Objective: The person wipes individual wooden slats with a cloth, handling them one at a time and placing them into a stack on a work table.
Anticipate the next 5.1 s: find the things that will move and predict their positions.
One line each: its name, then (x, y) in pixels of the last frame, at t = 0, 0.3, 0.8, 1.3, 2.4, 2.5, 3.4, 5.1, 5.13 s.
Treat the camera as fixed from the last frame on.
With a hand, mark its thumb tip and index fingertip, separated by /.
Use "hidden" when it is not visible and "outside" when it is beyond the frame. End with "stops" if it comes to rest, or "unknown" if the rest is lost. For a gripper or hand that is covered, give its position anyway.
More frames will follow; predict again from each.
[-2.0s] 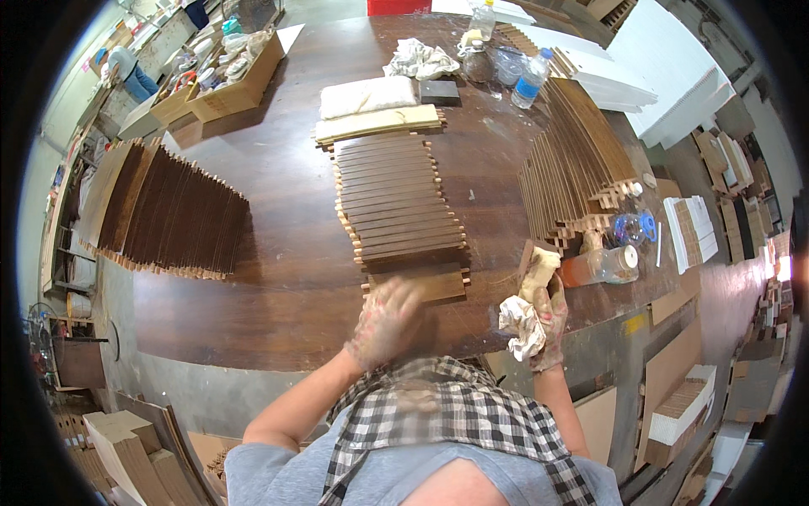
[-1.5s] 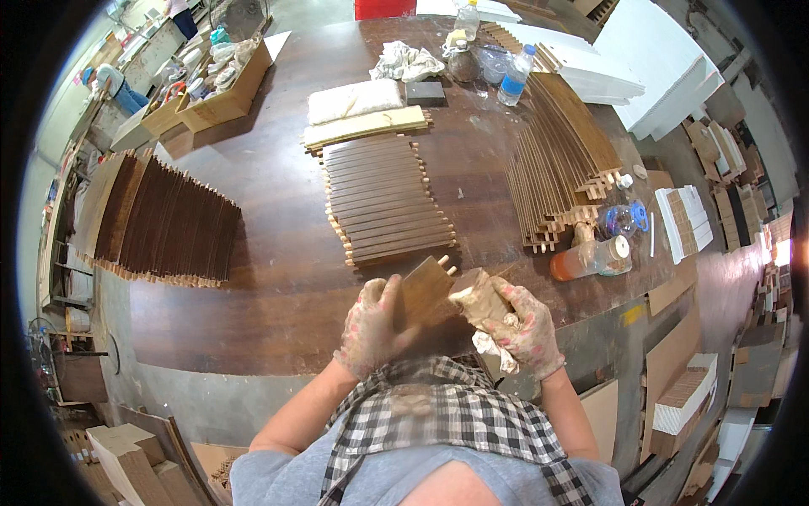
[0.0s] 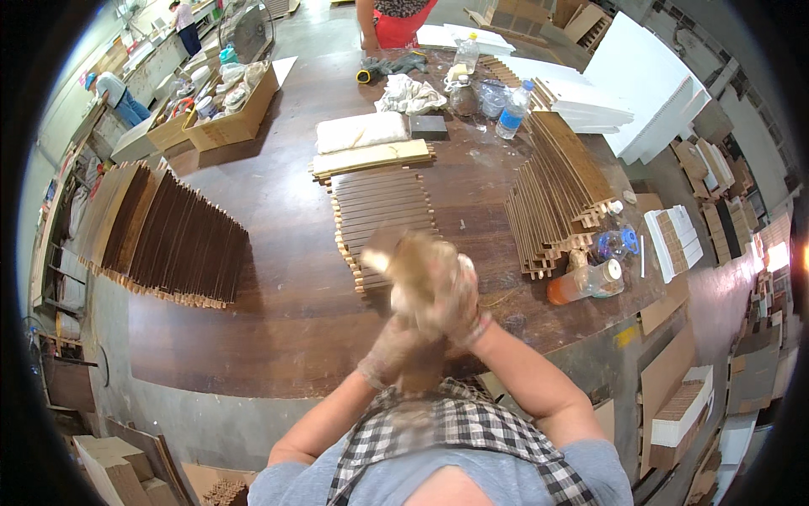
sanding sponge bunched with white rag: (410, 271) (478, 200) (399, 341) (456, 317) (459, 193) (456, 199) (446, 304) (452, 316) (458, 309)
brown wooden slat with dowels: (421, 326) (393, 312) (376, 289) (366, 287) (412, 312) (402, 301) (356, 295) (361, 287) (365, 289)
left hand: (436, 330)/(429, 289) (363, 283)/(405, 280) (336, 264)/(379, 260) (324, 265)/(370, 255) (385, 272)/(426, 274) (376, 271)/(418, 274) (324, 266)/(364, 249) (318, 265)/(370, 252) (322, 267)/(376, 256)
right hand: (401, 281)/(423, 229) (474, 205)/(504, 162) (424, 362)/(414, 331) (462, 333)/(458, 293) (449, 203)/(478, 161) (451, 206)/(486, 161) (451, 319)/(456, 268) (453, 336)/(452, 292) (455, 326)/(457, 281)

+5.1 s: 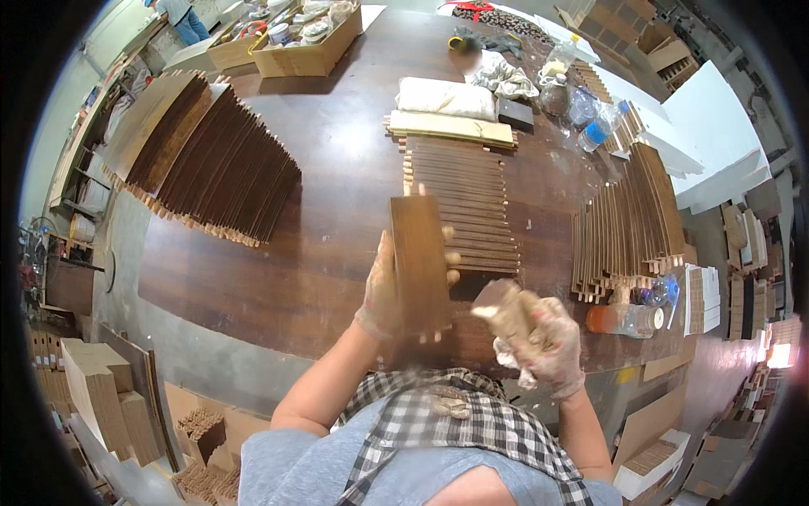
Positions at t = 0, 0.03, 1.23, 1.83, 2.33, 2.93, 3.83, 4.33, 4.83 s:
sanding sponge bunched with white rag: (509, 320) (518, 314) (544, 264) (520, 179) (535, 180) (381, 332) (445, 284) (485, 286) (550, 297)
brown wooden slat with dowels: (421, 264) (425, 268) (440, 301) (457, 312) (452, 306) (436, 263) (370, 240) (177, 134) (174, 134)
left hand: (381, 230)/(439, 229) (385, 233)/(444, 235) (414, 263)/(465, 274) (448, 272)/(475, 279) (429, 263)/(468, 274) (408, 223)/(449, 235) (359, 253)/(374, 231) (187, 162)/(178, 125) (349, 213)/(348, 186)
right hand: (504, 340)/(516, 296) (510, 331)/(525, 286) (536, 263)/(562, 234) (510, 192)/(544, 155) (529, 187)/(559, 154) (396, 347)/(393, 313) (447, 304)/(474, 236) (492, 290)/(515, 244) (574, 298)/(549, 286)

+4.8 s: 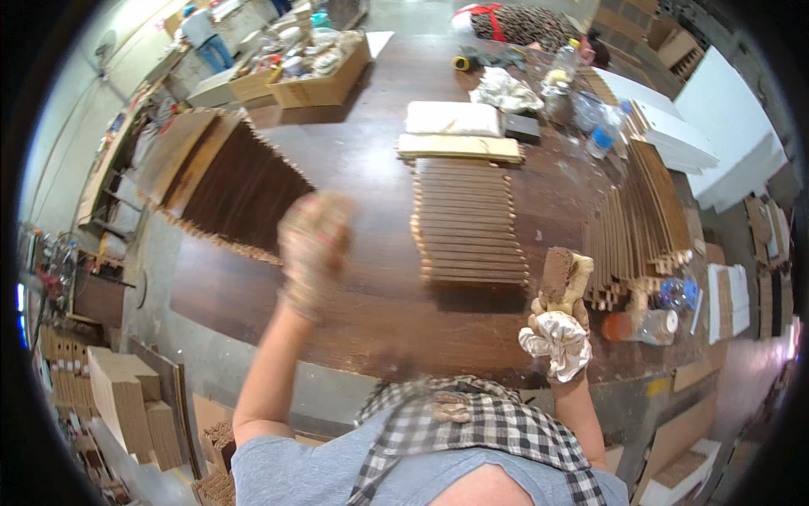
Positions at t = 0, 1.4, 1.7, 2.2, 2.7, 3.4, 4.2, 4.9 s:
sanding sponge bunched with white rag: (559, 306) (526, 330) (529, 329) (561, 305) (518, 216) (543, 222) (509, 325) (467, 341)
brown wooden slat with dowels: (474, 281) (463, 327) (462, 323) (456, 314) (486, 338) (466, 295) (424, 271) (428, 276)
left hand: (360, 229)/(359, 205) (463, 346)/(469, 300) (457, 344)/(466, 295) (471, 313)/(467, 285) (482, 352)/(504, 295) (443, 262)/(481, 267) (395, 237)/(444, 229) (391, 240)/(447, 238)
right hand: (583, 307)/(557, 295) (524, 344)/(538, 302) (526, 348)/(539, 302) (560, 311)/(580, 270) (506, 231)/(544, 191) (528, 232)/(582, 187) (507, 351)/(527, 295) (483, 366)/(477, 331)

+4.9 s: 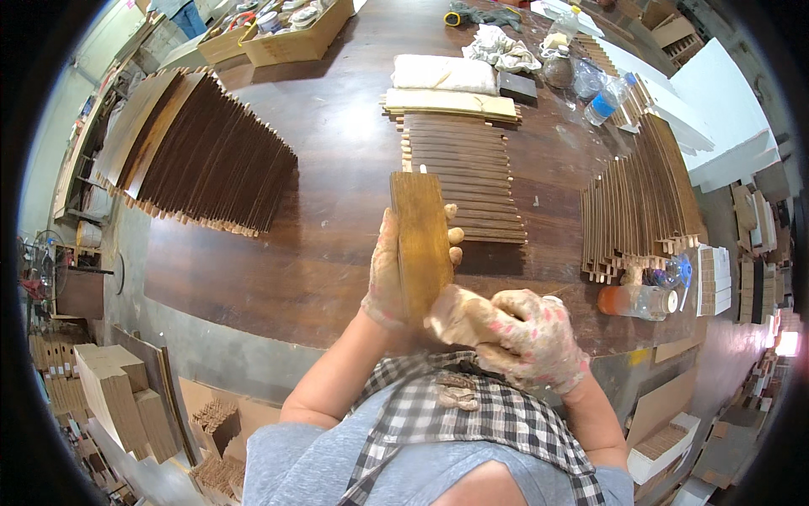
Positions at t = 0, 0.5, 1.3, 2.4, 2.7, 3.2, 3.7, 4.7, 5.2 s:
sanding sponge bunched with white rag: (468, 320) (514, 255) (458, 264) (417, 252) (529, 163) (523, 217) (549, 237) (574, 306) (569, 321)
brown wooden slat with dowels: (422, 247) (447, 261) (473, 270) (452, 266) (416, 286) (164, 123) stops
brown wooden slat with dowels: hidden hidden hidden hidden hidden (468, 237) (468, 237) (469, 243) (462, 277)
left hand: (378, 207)/(442, 203) (433, 243)/(465, 241) (454, 263)/(475, 252) (423, 253)/(442, 236) (425, 272)/(430, 239) (190, 121)/(177, 95) (199, 108)/(199, 75) (455, 288)/(470, 253) (461, 300)/(471, 256)
right hand: (486, 347)/(480, 310) (513, 275)/(537, 214) (457, 273)/(488, 232) (415, 276)/(424, 234) (512, 174)/(555, 128) (519, 220)/(553, 179) (547, 239)/(578, 207) (578, 308)/(594, 285) (571, 319)/(585, 293)

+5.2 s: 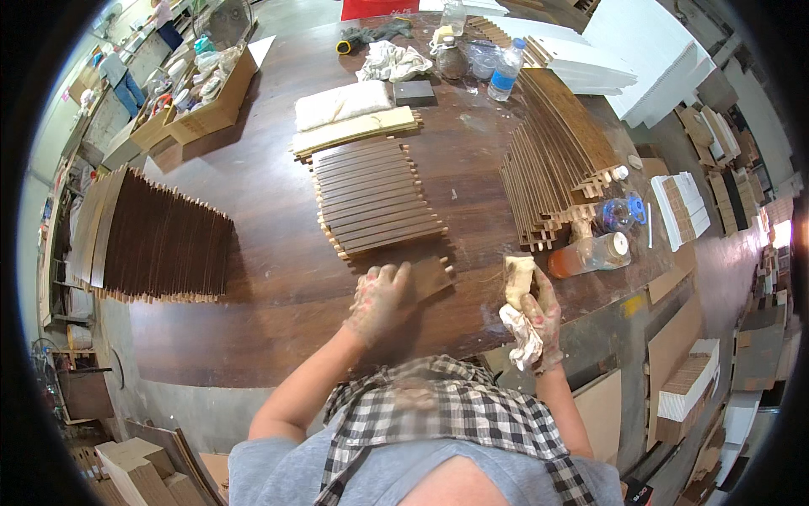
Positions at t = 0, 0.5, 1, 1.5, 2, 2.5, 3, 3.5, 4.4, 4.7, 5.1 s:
sanding sponge bunched with white rag: (520, 297) (460, 310) (455, 303) (440, 331) (425, 323) (341, 302) (359, 261) (430, 261) (419, 312) (435, 274) (326, 337)
brown wooden slat with dowels: (404, 287) (396, 310) (376, 277) (368, 269) (367, 266) (397, 257) (409, 260) (358, 264) (351, 252) (356, 257) (378, 260)
left hand: (411, 308)/(406, 265) (395, 332)/(385, 283) (352, 264)/(388, 259) (336, 260)/(380, 248) (335, 254)/(385, 244) (368, 257)/(404, 244) (387, 275)/(411, 258) (329, 249)/(368, 238) (313, 246)/(358, 227) (329, 249)/(361, 234) (347, 250)/(384, 235)
right hand: (521, 295)/(529, 266) (461, 323)/(462, 277) (457, 324)/(460, 269) (447, 354)/(438, 321) (445, 342)/(439, 296) (355, 333)/(346, 281) (360, 283)/(363, 230) (429, 286)/(429, 228) (440, 335)/(428, 299) (436, 300)/(446, 231) (347, 357)/(333, 328)

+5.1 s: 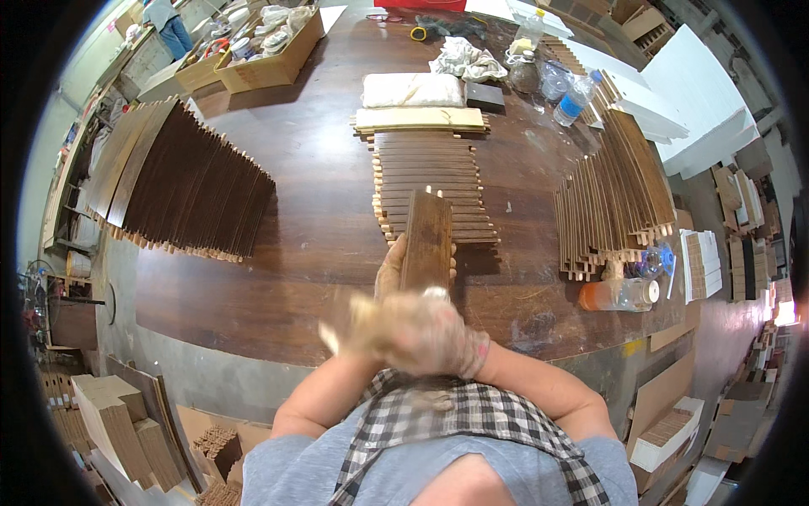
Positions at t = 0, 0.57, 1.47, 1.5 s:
sanding sponge bunched with white rag: (367, 329) (504, 297) (432, 326) (430, 322)
brown wooden slat with dowels: (427, 258) (408, 265) (415, 268) (416, 269)
left hand: (398, 241)/(438, 234) (369, 237)/(413, 228) (380, 237)/(432, 235) (383, 237)/(438, 237)
right hand: (384, 353)/(377, 321) (501, 319)/(524, 261) (453, 345)/(447, 317) (452, 339)/(441, 310)

